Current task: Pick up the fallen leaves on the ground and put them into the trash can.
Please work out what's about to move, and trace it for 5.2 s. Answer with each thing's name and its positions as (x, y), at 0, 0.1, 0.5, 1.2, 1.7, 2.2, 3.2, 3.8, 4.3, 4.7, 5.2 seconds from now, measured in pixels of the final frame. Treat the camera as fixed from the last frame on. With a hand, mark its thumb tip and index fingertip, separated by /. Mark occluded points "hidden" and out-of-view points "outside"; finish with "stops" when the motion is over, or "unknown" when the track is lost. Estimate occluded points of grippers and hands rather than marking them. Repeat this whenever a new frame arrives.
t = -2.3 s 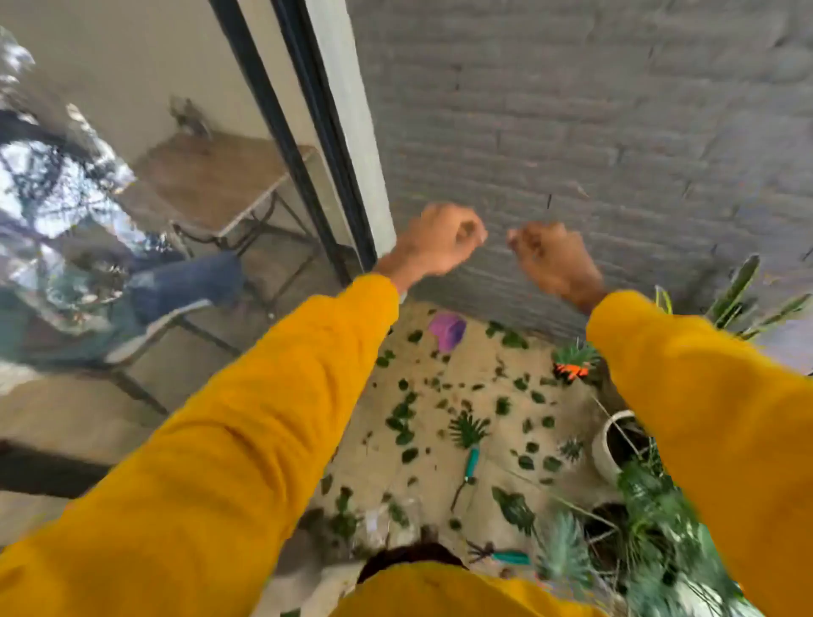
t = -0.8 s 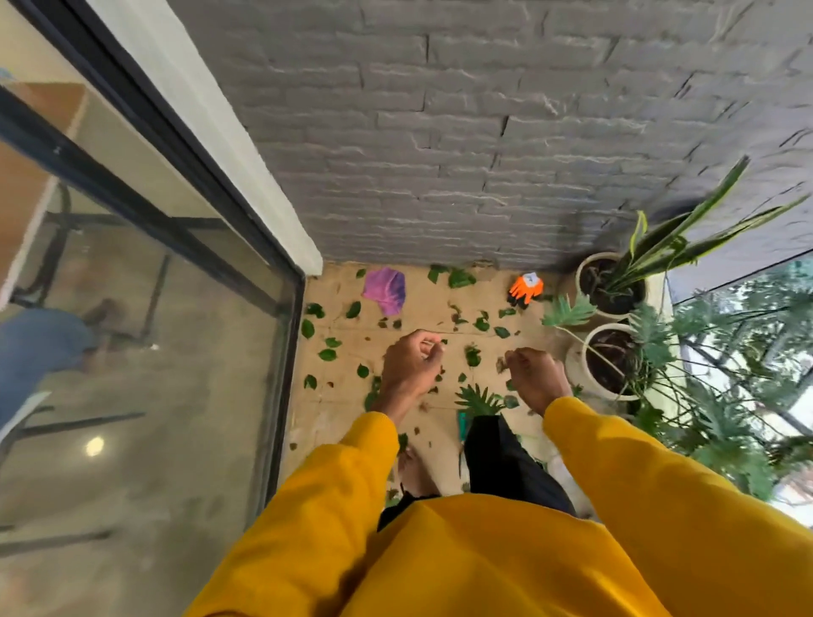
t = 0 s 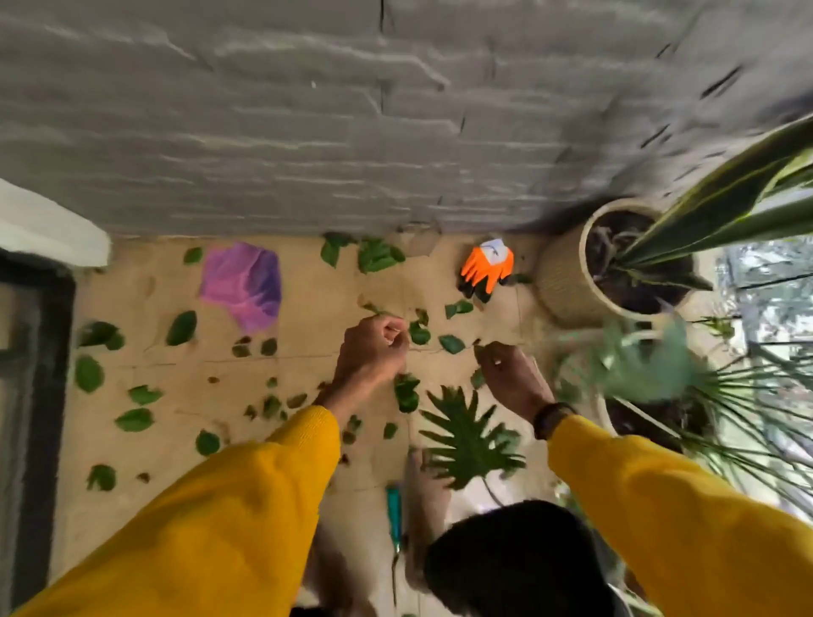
orange gardening glove: (486, 267) (486, 267) (478, 263) (440, 268) stops
bunch of green and dry leaves: (457, 309) (457, 309) (457, 309) (457, 309) (457, 309) (449, 313) (447, 328) (444, 323) (445, 323) (420, 336) (390, 347)
left hand: (409, 337)/(408, 327) (404, 327)/(404, 318) (398, 292)/(398, 285) (404, 302)/(407, 291) (388, 308)/(391, 295) (386, 331)/(393, 315) (406, 337)/(413, 339) (390, 336)/(401, 338) (398, 340)/(410, 338) (414, 322)/(437, 318) (383, 326)/(399, 323)
right hand: (480, 342)/(483, 362) (477, 311)/(477, 321) (485, 267)/(484, 273) (506, 286)/(514, 279) (474, 305)/(472, 294) (448, 302)/(457, 286) (437, 347)/(468, 311) (438, 336)/(450, 311) (446, 325)/(450, 325) (418, 340)/(416, 337) (403, 315)/(391, 311)

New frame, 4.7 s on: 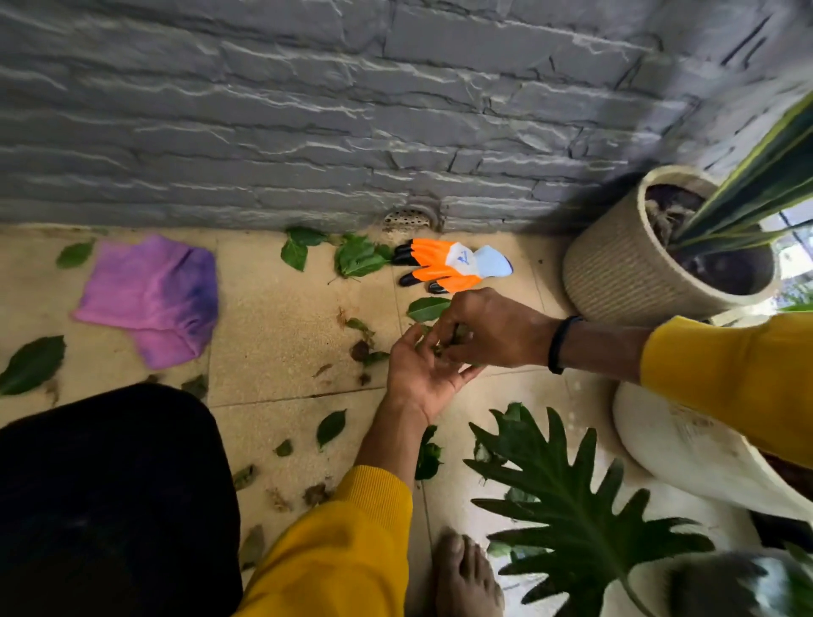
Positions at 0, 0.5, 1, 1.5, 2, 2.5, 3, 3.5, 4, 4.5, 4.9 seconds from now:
bunch of green and dry leaves: (447, 341) (398, 366) (357, 385) (345, 394) (326, 393) (302, 392) (272, 397) (277, 396) (287, 389) (284, 374) (290, 367)
left hand: (428, 329)/(461, 322) (382, 339)/(406, 332) (344, 358)/(369, 352) (333, 366)/(355, 358) (322, 361)/(347, 349) (283, 363)/(308, 353) (252, 369)/(277, 355) (260, 369)/(285, 356) (276, 362)/(306, 348) (267, 354)/(290, 330) (272, 353)/(294, 327)
right hand: (443, 351)/(438, 347) (422, 305)/(400, 304) (438, 379)/(401, 313) (423, 347)/(408, 338) (343, 404)/(314, 369) (380, 382)/(364, 307) (369, 386)/(332, 305) (359, 344)/(352, 337) (296, 380)/(281, 363) (351, 296)/(333, 275) (369, 291)/(337, 242)

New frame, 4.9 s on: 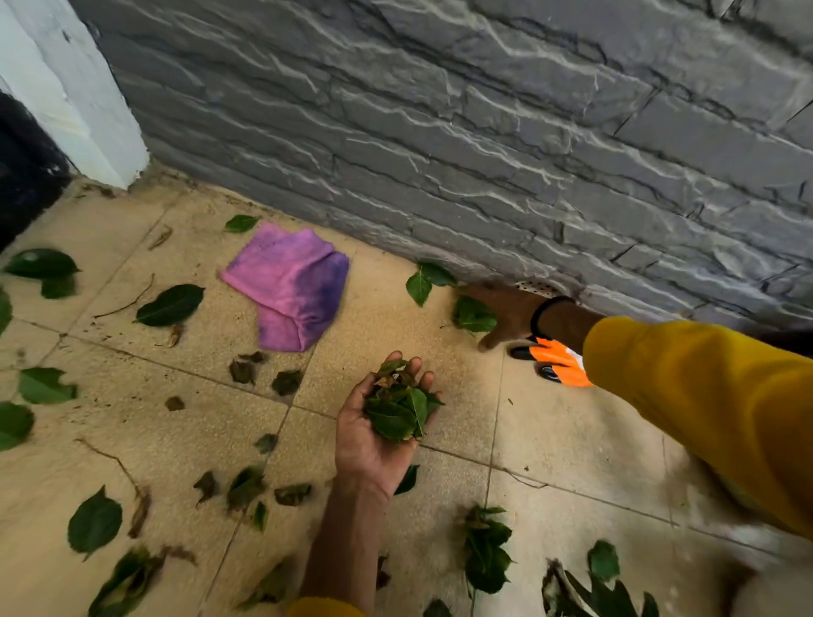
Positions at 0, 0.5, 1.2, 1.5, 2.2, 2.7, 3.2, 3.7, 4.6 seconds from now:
bunch of green and dry leaves: (399, 403) (374, 401) (335, 400) (349, 405) (363, 401) (344, 407) (355, 402) stops
cluster of bright green leaves: (473, 314) (431, 306) (335, 400) (349, 405) (363, 401) (344, 407) (355, 402) stops
small bunch of green leaves: (428, 280) (428, 280) (428, 280) (424, 283) (426, 323) (428, 273) (423, 317) (431, 324) (433, 329)
left hand: (379, 379)/(406, 361) (356, 378)/(381, 360) (327, 373)/(358, 358) (334, 378)/(360, 362) (348, 371)/(376, 354) (328, 376)/(357, 360) (341, 373)/(368, 357) stops
right hand: (480, 350)/(462, 291) (450, 321)/(447, 314) (358, 398)/(366, 384) (439, 294)/(423, 273) (443, 335)/(432, 311) (444, 303)/(436, 277) (433, 338)/(443, 340) (492, 333)/(498, 320) (460, 327)/(459, 328)

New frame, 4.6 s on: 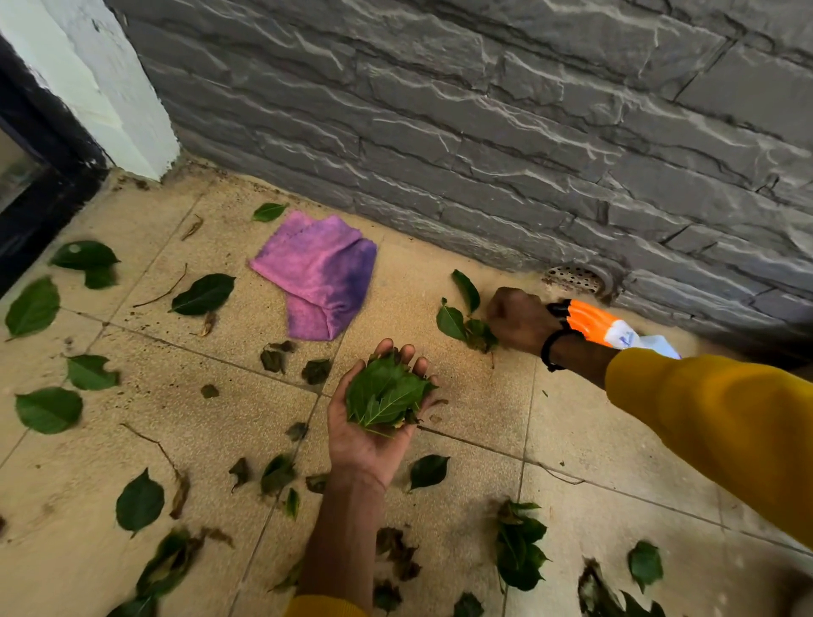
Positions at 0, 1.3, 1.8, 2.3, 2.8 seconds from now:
small bunch of green leaves: (465, 318) (503, 349) (483, 338) (496, 320) (484, 326)
right hand: (493, 315)/(491, 316) (484, 332)/(505, 334) (478, 355)/(475, 329) (489, 332)/(488, 331) (466, 329)/(467, 326)

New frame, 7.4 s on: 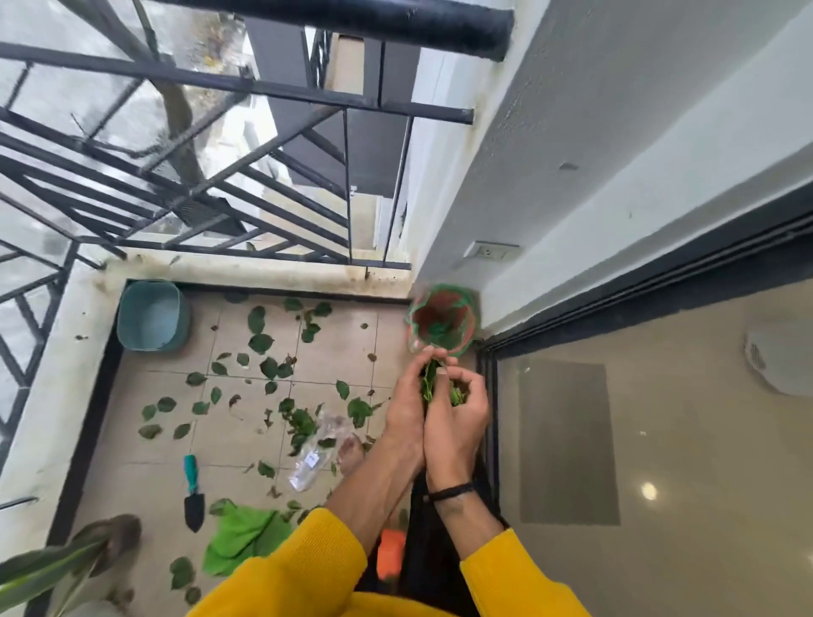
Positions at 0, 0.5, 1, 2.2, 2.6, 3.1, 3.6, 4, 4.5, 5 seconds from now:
bunch of green and dry leaves: (441, 384) (441, 330) (441, 309) hidden hidden hidden hidden hidden hidden hidden
handful of green leaves: (360, 411) (360, 411) (360, 411) (354, 410) (339, 392) (337, 384) (329, 369) (340, 358) (343, 363) (333, 366)

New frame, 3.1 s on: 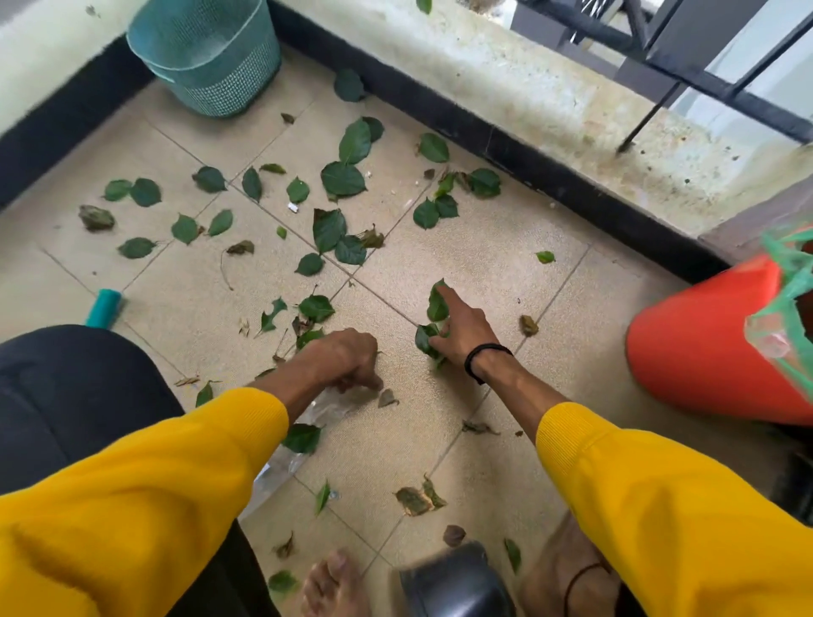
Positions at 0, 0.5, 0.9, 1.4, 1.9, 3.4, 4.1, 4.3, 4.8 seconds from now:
handful of green leaves: (432, 331) (438, 281) (479, 269) (474, 291) (445, 288) (436, 296) (477, 287) (472, 286) (484, 294)
shriveled dry leaf: (479, 427) (479, 427) (479, 427) (479, 427) (479, 427) (479, 427) (471, 426) (465, 423) (535, 345)
left hand: (377, 389)/(362, 380) (433, 247)/(461, 275) (477, 248)/(506, 255) (463, 262)/(475, 261) (436, 269)/(449, 266) (425, 275)/(445, 271) (464, 269)/(487, 267) (458, 268)/(482, 265) (471, 273)/(492, 272)
right hand: (435, 340)/(436, 292) (439, 281)/(445, 274) (486, 263)/(489, 246) (528, 283)/(521, 263) (461, 364)/(487, 328) (548, 269)/(535, 264) (488, 413)/(492, 414) (451, 423)/(462, 416) (537, 351)/(540, 352)

